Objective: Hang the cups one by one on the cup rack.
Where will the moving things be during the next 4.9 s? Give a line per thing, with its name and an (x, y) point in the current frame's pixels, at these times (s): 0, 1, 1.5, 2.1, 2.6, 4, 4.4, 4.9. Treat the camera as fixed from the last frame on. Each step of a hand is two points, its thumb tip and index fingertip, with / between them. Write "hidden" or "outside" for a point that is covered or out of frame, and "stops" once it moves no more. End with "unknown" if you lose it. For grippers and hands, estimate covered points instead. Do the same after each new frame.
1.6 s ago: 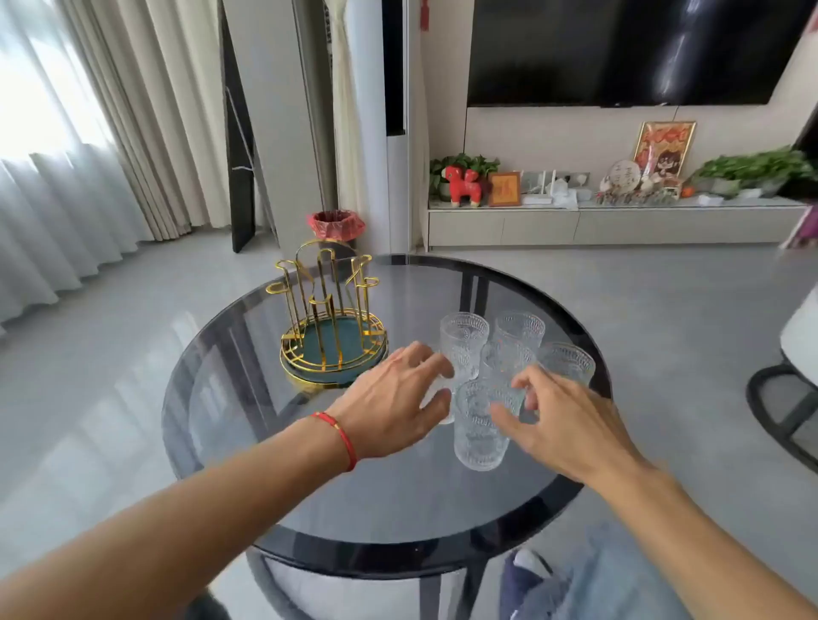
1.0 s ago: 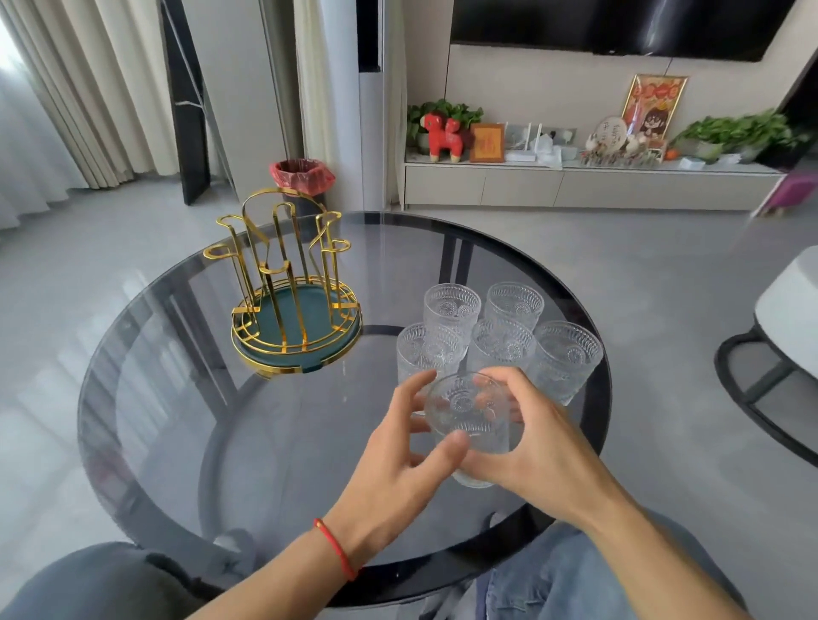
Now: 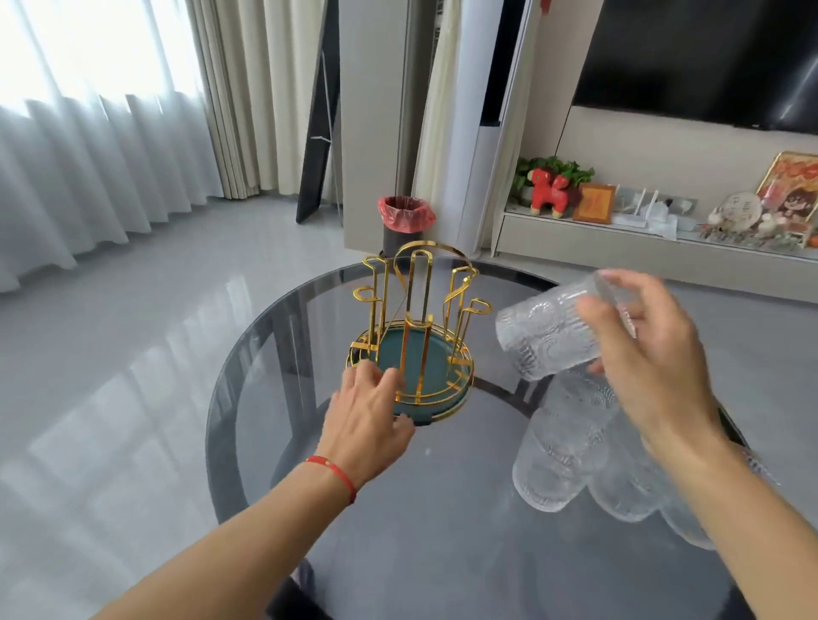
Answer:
ribbed clear glass cup: (557, 329) (415, 282) stops
ribbed clear glass cup: (556, 461) (556, 461) (556, 461) (555, 455) (520, 449) (367, 215) (370, 274) (370, 290)
left hand: (415, 405)/(399, 386) (400, 399)/(361, 358) (405, 408)/(374, 368) (518, 470)/(515, 411) (550, 473)/(515, 388) (405, 417)/(410, 383) stops
right hand: (590, 292)/(596, 272) (422, 276)/(409, 245) (469, 239)/(458, 226) (533, 459)/(561, 409) (513, 457)/(528, 393) (350, 190)/(380, 151) (351, 265)/(365, 228) (359, 287)/(364, 244)

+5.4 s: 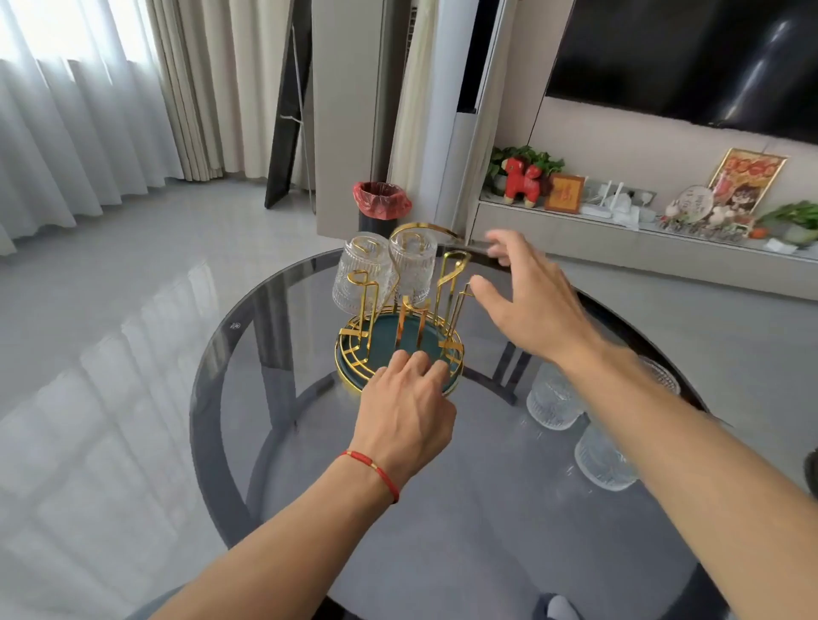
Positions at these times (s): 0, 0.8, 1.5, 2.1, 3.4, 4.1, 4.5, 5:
ribbed clear glass cup: (555, 396) (550, 390) (491, 381) (564, 266) (454, 281) stops
ribbed clear glass cup: (608, 455) (608, 455) (608, 455) (608, 455) (608, 455) (608, 455) (616, 451) (591, 440)
left hand: (439, 396)/(440, 382) (505, 426)/(507, 374) (509, 364)/(457, 349) (460, 426)/(452, 394) (453, 434)/(438, 413) (479, 422)/(484, 399) (484, 413)/(482, 384) (543, 467)/(538, 393)
right hand: (474, 280)/(488, 240) (532, 401)/(551, 343) (520, 375)/(491, 375) (569, 244)/(602, 225) (455, 291)/(454, 234) (560, 367)/(545, 354) (608, 426)/(633, 391) (570, 464)/(595, 385)

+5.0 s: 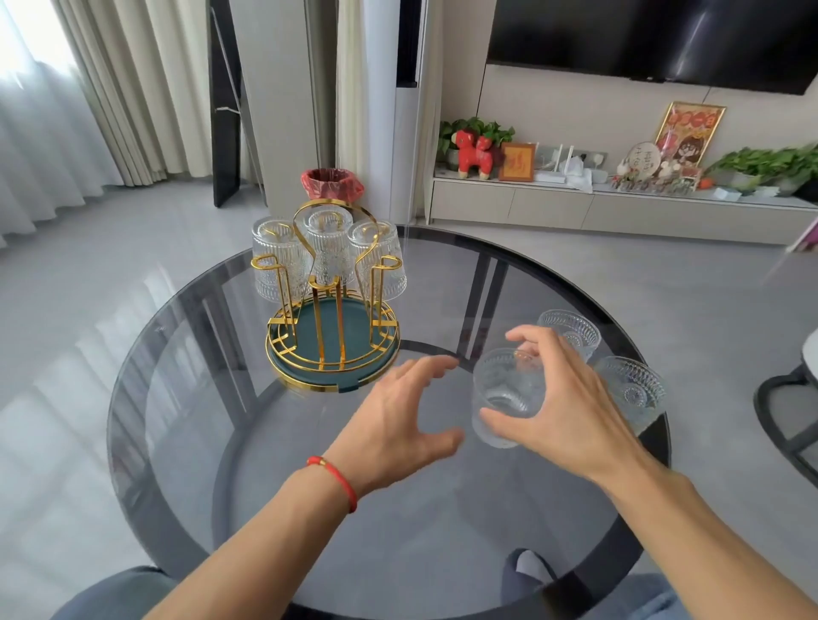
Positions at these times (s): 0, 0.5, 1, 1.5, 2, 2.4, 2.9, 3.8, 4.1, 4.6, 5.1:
ribbed clear glass cup: (507, 396) (393, 366) (384, 299) (264, 242) (273, 299) (268, 299) (276, 294) stops
ribbed clear glass cup: (569, 336) (569, 336) (569, 336) (569, 336) (569, 336) (569, 336) (545, 344) (421, 391) (398, 362) (430, 268) (367, 275)
left hand: (461, 429)/(455, 357) (415, 363)/(373, 313) (359, 412)/(344, 339) (358, 418)/(351, 363) (353, 413)/(351, 357) (358, 405)/(358, 367) (428, 388)/(438, 345) (447, 407)/(411, 325) (422, 356)/(370, 326) (397, 411)/(381, 373) (390, 411)/(377, 382)
right hand: (481, 421)/(503, 342) (423, 358)/(407, 348) (391, 293)/(421, 240) (234, 237)/(268, 172) (245, 283)/(285, 241) (259, 275)/(294, 258) (519, 358)/(545, 328) (416, 399)/(434, 323) (435, 349)/(409, 359) (443, 257)/(482, 219) (363, 274)/(402, 215)

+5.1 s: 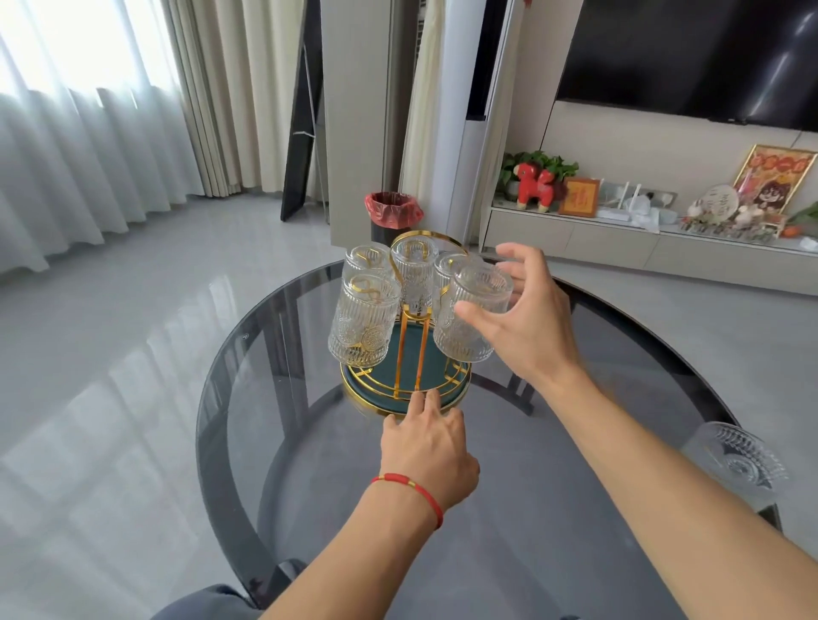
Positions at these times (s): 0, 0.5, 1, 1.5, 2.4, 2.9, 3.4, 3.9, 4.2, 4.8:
ribbed clear glass cup: (472, 312) (466, 328) (472, 340) (472, 340) (472, 340) (472, 340) (472, 340) (472, 340) (472, 340) (471, 331)
ribbed clear glass cup: (734, 467) (734, 467) (734, 467) (715, 476) (484, 394) (476, 302) (428, 306) (413, 346) stops
left hand: (465, 448)/(449, 415) (468, 445)/(454, 417) (507, 433)/(511, 403) (523, 465)/(534, 430) (520, 412)/(483, 371) (440, 483)/(435, 396) (437, 470)/(427, 401) (442, 469)/(427, 409) (441, 464)/(427, 408) (472, 452)/(459, 380)
right hand: (455, 307)/(498, 252) (449, 329)/(482, 275) (581, 450)/(590, 399) (675, 464)/(749, 421) (519, 398)/(481, 398) (477, 306)/(522, 267) (405, 295)/(448, 239) (388, 334)/(425, 295) (465, 313)/(474, 293) (473, 341)/(466, 295)

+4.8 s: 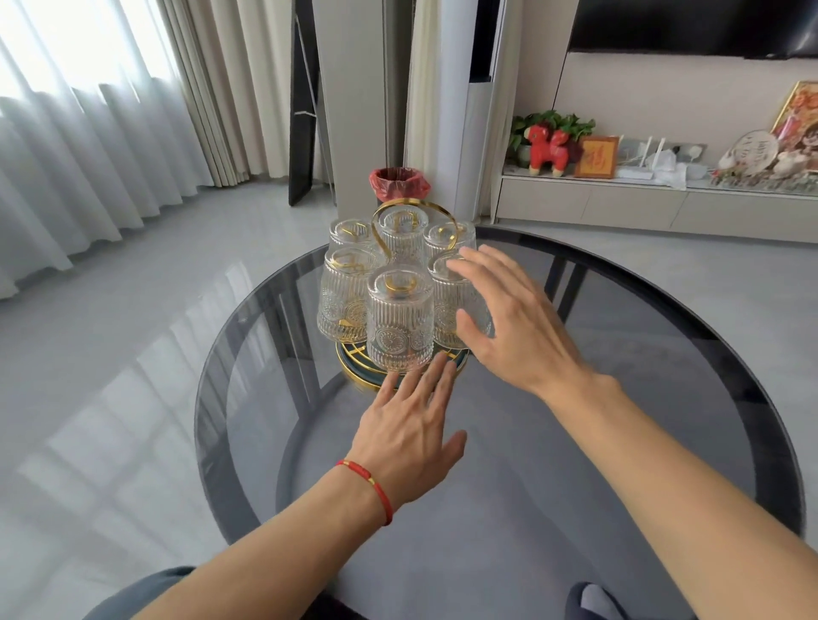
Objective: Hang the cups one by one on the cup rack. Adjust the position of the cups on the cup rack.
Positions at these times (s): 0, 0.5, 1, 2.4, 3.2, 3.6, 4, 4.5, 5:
left hand: (467, 425)/(453, 353) (463, 433)/(445, 387) (461, 430)/(446, 389) (450, 425)/(443, 400) stops
right hand: (462, 311)/(454, 264) (486, 302)/(469, 267) (478, 308)/(463, 263) (475, 201)/(448, 236) (469, 192)/(451, 225) (467, 190)/(451, 224) (462, 169)/(444, 211) (387, 144)/(389, 227) (384, 140)/(387, 215)

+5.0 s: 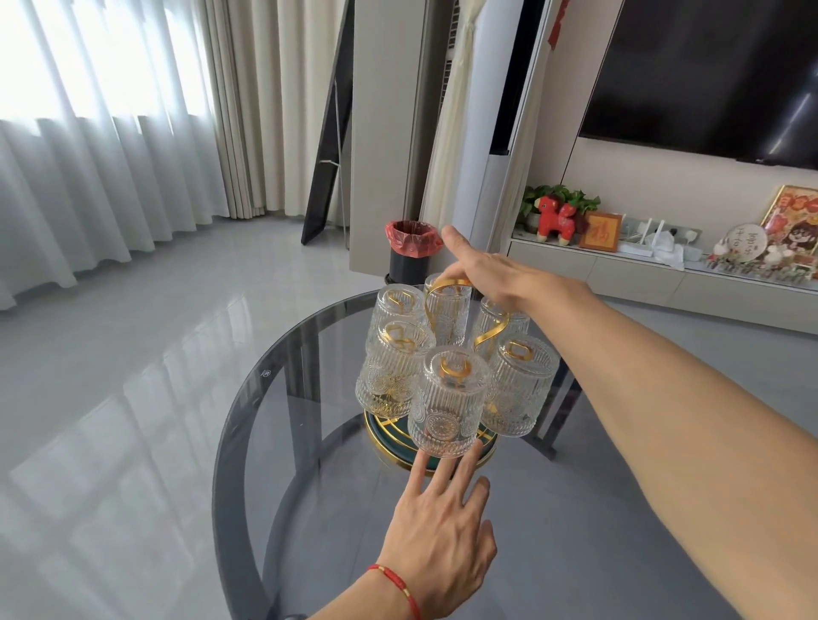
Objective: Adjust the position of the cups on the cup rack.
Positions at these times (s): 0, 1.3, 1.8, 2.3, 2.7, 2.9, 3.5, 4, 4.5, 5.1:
ribbed clear glass cup: (447, 308) (441, 309) (426, 313) stops
right hand: (446, 222)/(432, 287) (430, 228)/(421, 282) (389, 241)/(396, 299) (378, 242)/(388, 292) (380, 243)/(389, 299) (379, 247)/(387, 298) (436, 290)/(429, 298) (394, 382)/(395, 320) (383, 385)/(379, 325) (447, 363)/(433, 319)

